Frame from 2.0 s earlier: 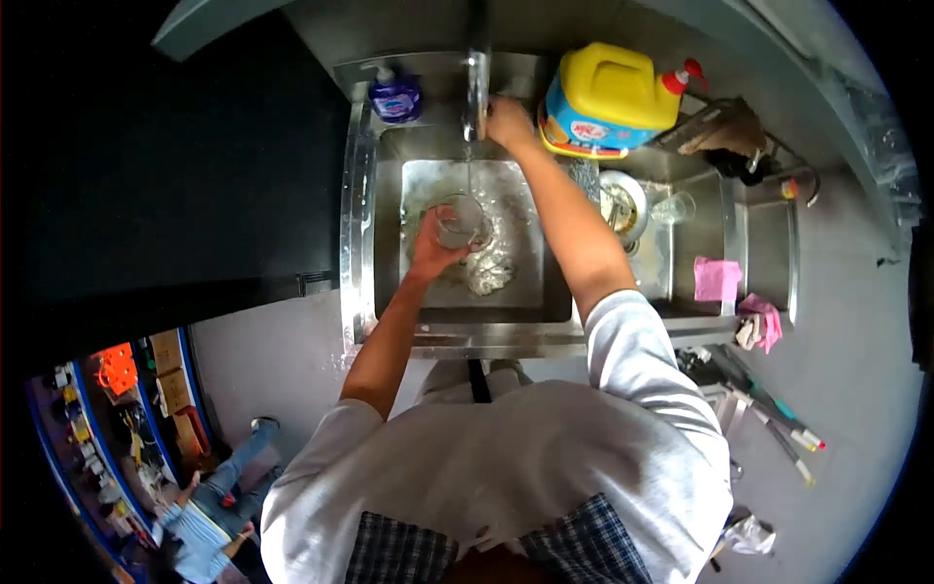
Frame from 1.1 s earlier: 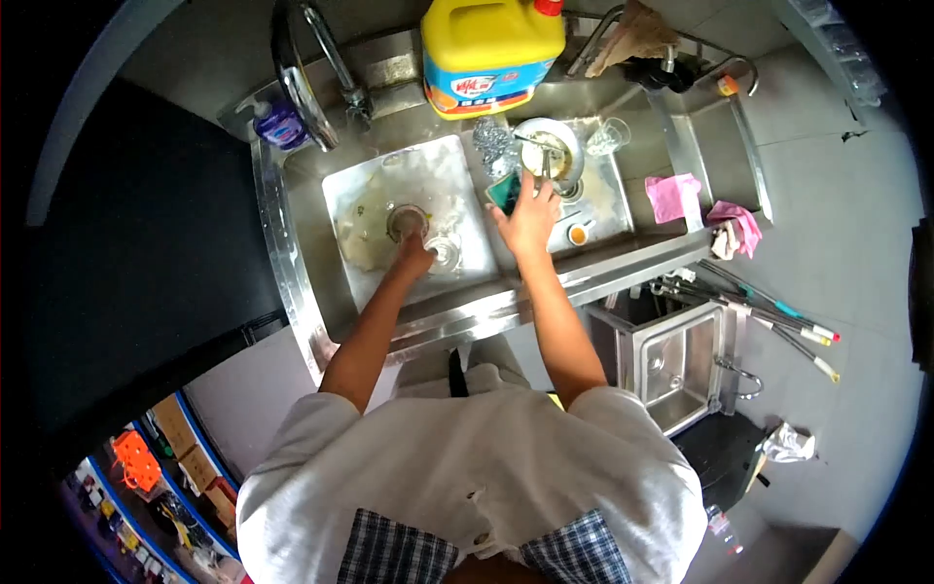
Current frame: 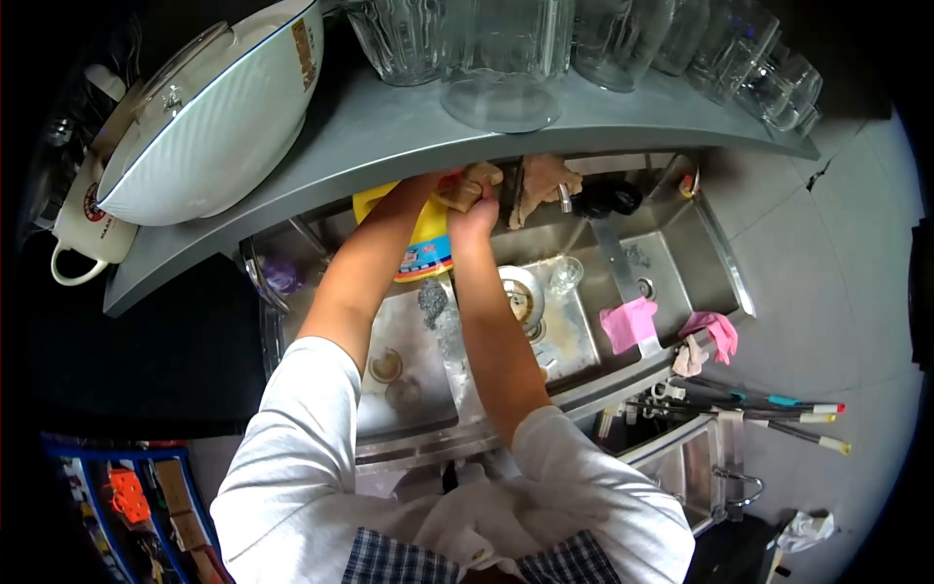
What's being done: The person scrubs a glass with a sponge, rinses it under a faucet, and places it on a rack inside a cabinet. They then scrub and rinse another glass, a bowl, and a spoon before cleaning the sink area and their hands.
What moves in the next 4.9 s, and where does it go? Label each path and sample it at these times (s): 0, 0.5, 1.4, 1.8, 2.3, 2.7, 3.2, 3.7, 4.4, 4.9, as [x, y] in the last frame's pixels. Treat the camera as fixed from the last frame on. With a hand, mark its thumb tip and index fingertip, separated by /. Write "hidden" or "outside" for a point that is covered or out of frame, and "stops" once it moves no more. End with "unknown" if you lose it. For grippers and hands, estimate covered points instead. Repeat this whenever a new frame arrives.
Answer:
yellow and green sponge: [467, 187] [476, 210] [392, 329] [344, 353] [343, 344] [327, 350] [331, 378] [329, 376] [400, 375] [412, 397]
left hand: [456, 133]/[444, 119] [459, 161]/[449, 140] [383, 336]/[379, 302] [335, 337]/[348, 318] [341, 360]/[352, 348] [333, 345]/[333, 343] [327, 357]/[343, 355] [338, 352]/[359, 354] [384, 365]/[392, 359] [405, 393]/[401, 386]
right hand: [489, 177]/[476, 163] [498, 200]/[481, 184] [389, 337]/[378, 321] [344, 363]/[337, 342] [355, 346]/[352, 334] [348, 359]/[342, 354] [323, 383]/[316, 356] [329, 395]/[311, 376] [404, 354]/[400, 349] [401, 359]/[409, 371]

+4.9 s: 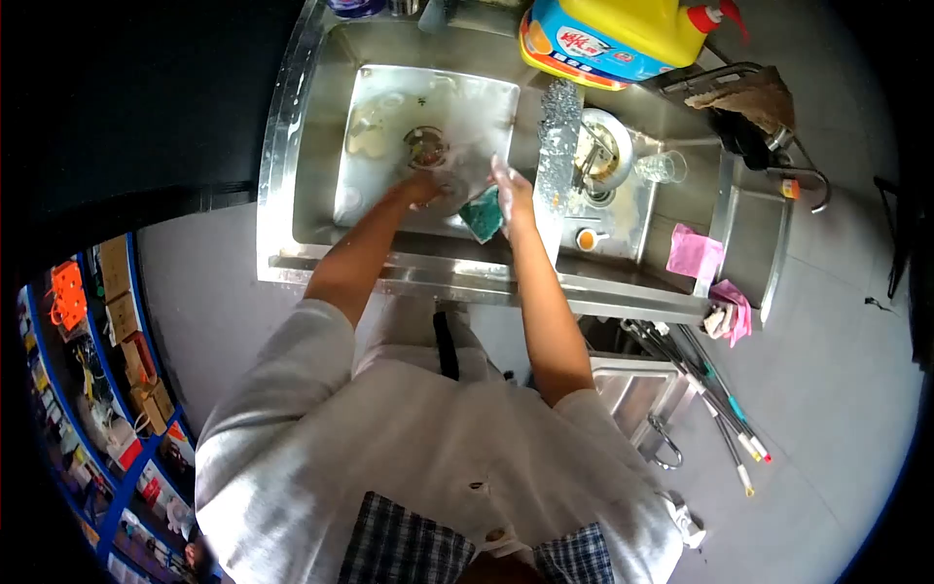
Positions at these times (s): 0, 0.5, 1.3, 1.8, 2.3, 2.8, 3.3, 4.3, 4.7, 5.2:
clear drinking glass: [447, 190] [440, 187] [452, 175] [424, 149] [413, 149] [419, 132] [422, 151] [442, 121] [438, 136] [433, 139]
yellow and green sponge: [483, 213] [458, 211] [475, 205] [494, 116] [460, 119] [466, 136] [432, 155] [451, 125] [447, 136] [441, 139]
left hand: [446, 194]/[439, 183] [440, 188]/[435, 180] [436, 200]/[450, 161] [413, 180]/[427, 136] [382, 170]/[434, 158] [387, 156]/[399, 136] [390, 182]/[399, 145] [398, 147]/[395, 119] [405, 157]/[404, 150] [391, 170]/[404, 163]
right hand: [496, 160]/[492, 178] [460, 186]/[472, 182] [473, 183]/[466, 186] [518, 102]/[512, 98] [484, 122]/[473, 106] [477, 130]/[477, 115] [459, 131]/[432, 125] [455, 101]/[446, 100] [456, 104]/[446, 109] [461, 137]/[444, 120]

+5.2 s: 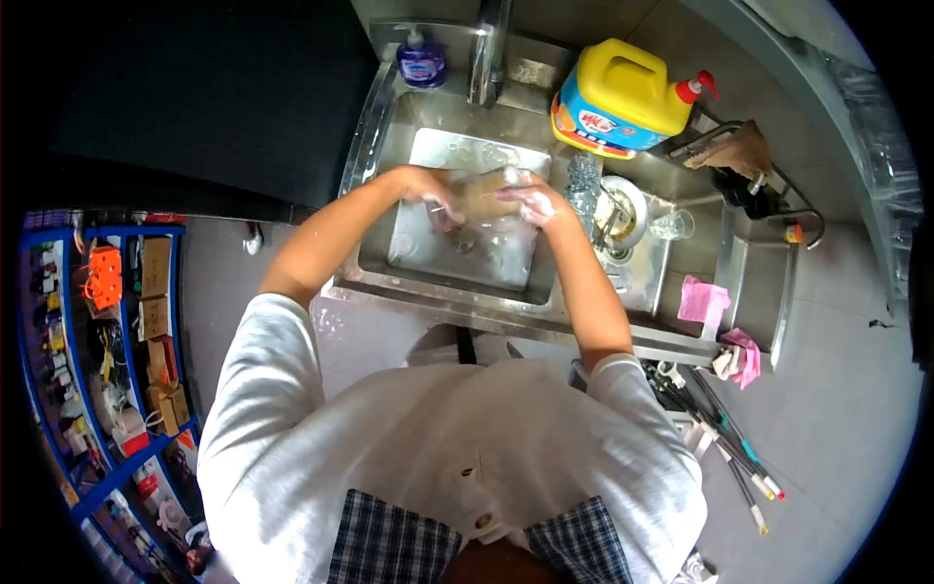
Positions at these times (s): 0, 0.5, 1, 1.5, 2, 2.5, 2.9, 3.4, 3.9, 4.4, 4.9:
clear drinking glass: [485, 196] [479, 192] [477, 193] [489, 195] [487, 191] [485, 181] [478, 167] [465, 165] [460, 168] [469, 171] [475, 167]
yellow and green sponge: [492, 196] [488, 192] [485, 192] [494, 201] [499, 196] [492, 187] [494, 164] [472, 166] [457, 171] [478, 175] [455, 177]
left hand: [455, 215]/[463, 212] [462, 217]/[463, 216] [459, 218]/[461, 211] [455, 209]/[459, 183] [457, 218]/[460, 188] [448, 194]/[456, 171] [468, 157]/[468, 150] [438, 148]/[438, 142] [438, 143]/[441, 135] [457, 153]/[458, 139] [442, 133]/[452, 136]
right hand: [507, 195]/[494, 181] [506, 185]/[496, 177] [496, 166]/[490, 165] [509, 199]/[497, 193] [501, 174]/[503, 174] [514, 152]/[501, 161] [518, 143]/[511, 144] [507, 138]/[495, 143] [503, 149]/[476, 159] [520, 180]/[506, 169] [460, 208]/[453, 164]

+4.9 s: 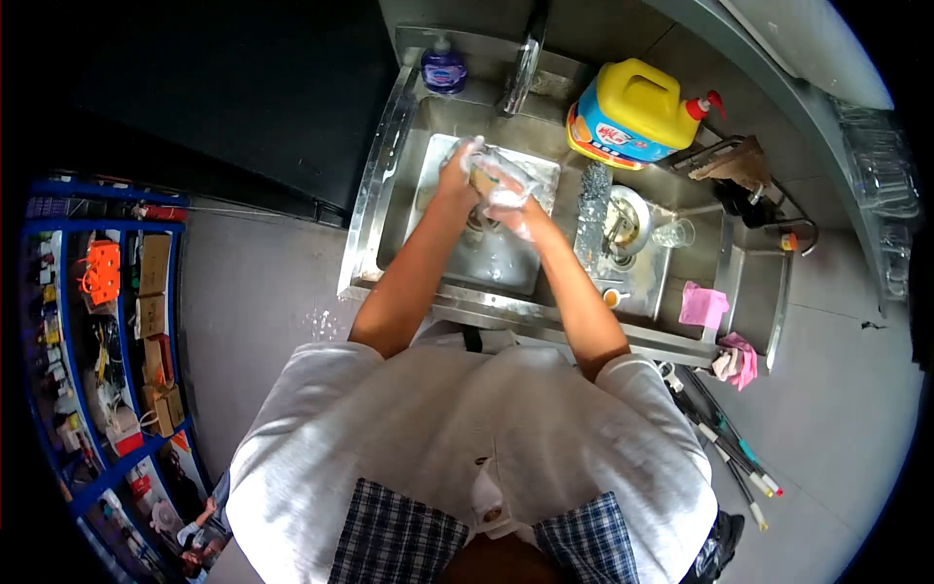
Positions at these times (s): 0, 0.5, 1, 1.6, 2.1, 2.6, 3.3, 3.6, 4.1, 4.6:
clear drinking glass: [502, 172] [505, 173] [509, 175] [494, 173] [488, 173] [494, 162] [478, 168] [475, 195] [483, 194] [491, 187]
yellow and green sponge: [487, 181] [495, 183] [494, 183] [511, 185] [551, 171] [515, 207] [541, 172] [516, 227] stops
left hand: [473, 138]/[481, 142] [486, 146]/[496, 151] [485, 145]/[495, 149] [468, 147]/[482, 148] [462, 153]/[482, 151] [460, 137]/[479, 136] [452, 150]/[464, 145] [442, 164]/[468, 162] [462, 158]/[473, 154] [467, 159]/[486, 158]
right hand: [492, 210]/[485, 168] [498, 208]/[489, 174] [483, 207]/[489, 177] [531, 166]/[518, 166] [533, 173]/[536, 159] [515, 183]/[509, 187] [552, 154]/[541, 160] [516, 202]/[521, 192] [506, 183]/[482, 195] [500, 108]/[506, 104]

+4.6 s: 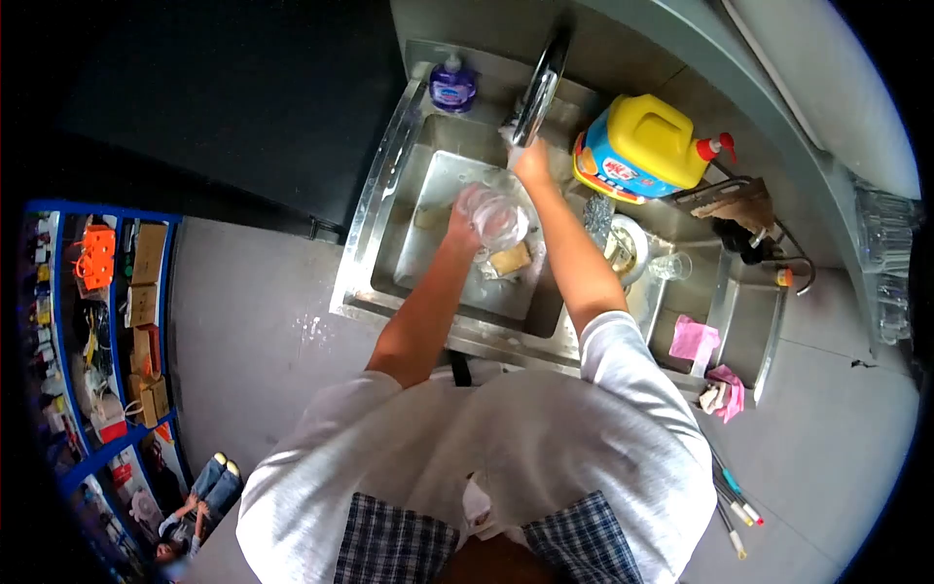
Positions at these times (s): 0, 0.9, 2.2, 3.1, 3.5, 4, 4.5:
clear drinking glass: [492, 216] [479, 198] [488, 213] [517, 186] [521, 184] [509, 195] [506, 195]
left hand: [469, 186]/[489, 185] [484, 234]/[480, 193] [483, 204]/[492, 207] [515, 174]/[510, 162] [521, 200]/[522, 186] [528, 180]/[523, 170] [489, 163]/[498, 177]
right hand: [507, 133]/[514, 129] [490, 187]/[492, 186] [495, 172]/[508, 156] [518, 169]/[530, 173] [542, 161]/[543, 176] [520, 179]/[518, 189] [512, 202]/[495, 185]

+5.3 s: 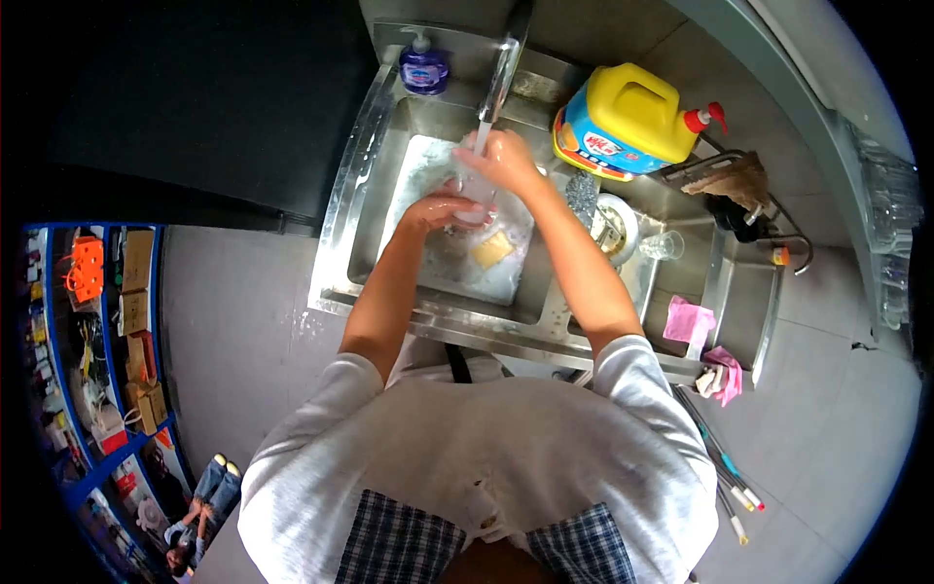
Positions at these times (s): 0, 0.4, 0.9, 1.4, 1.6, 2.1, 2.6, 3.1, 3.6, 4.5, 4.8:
clear drinking glass: [476, 182] [478, 181] [481, 180] [459, 186] [461, 188] [446, 185] [474, 197] [466, 194] [472, 175] [465, 192] [463, 177]
left hand: [476, 206]/[486, 191] [462, 216]/[460, 163] [488, 214]/[476, 169] [467, 226]/[454, 175] [462, 223]/[443, 180] [411, 200]/[445, 165] [473, 216]/[471, 192] [466, 208]/[468, 197] [471, 183]/[479, 179] [460, 163]/[463, 159] [465, 152]/[465, 150]
right hand: [463, 154]/[479, 154] [469, 173]/[455, 180] [461, 194]/[492, 154] [451, 204]/[468, 161] [455, 184]/[465, 165] [466, 166]/[451, 174] [476, 160]/[477, 158] [483, 152]/[476, 148] [486, 135]/[484, 127] [495, 266]/[494, 239] [458, 232]/[457, 224]

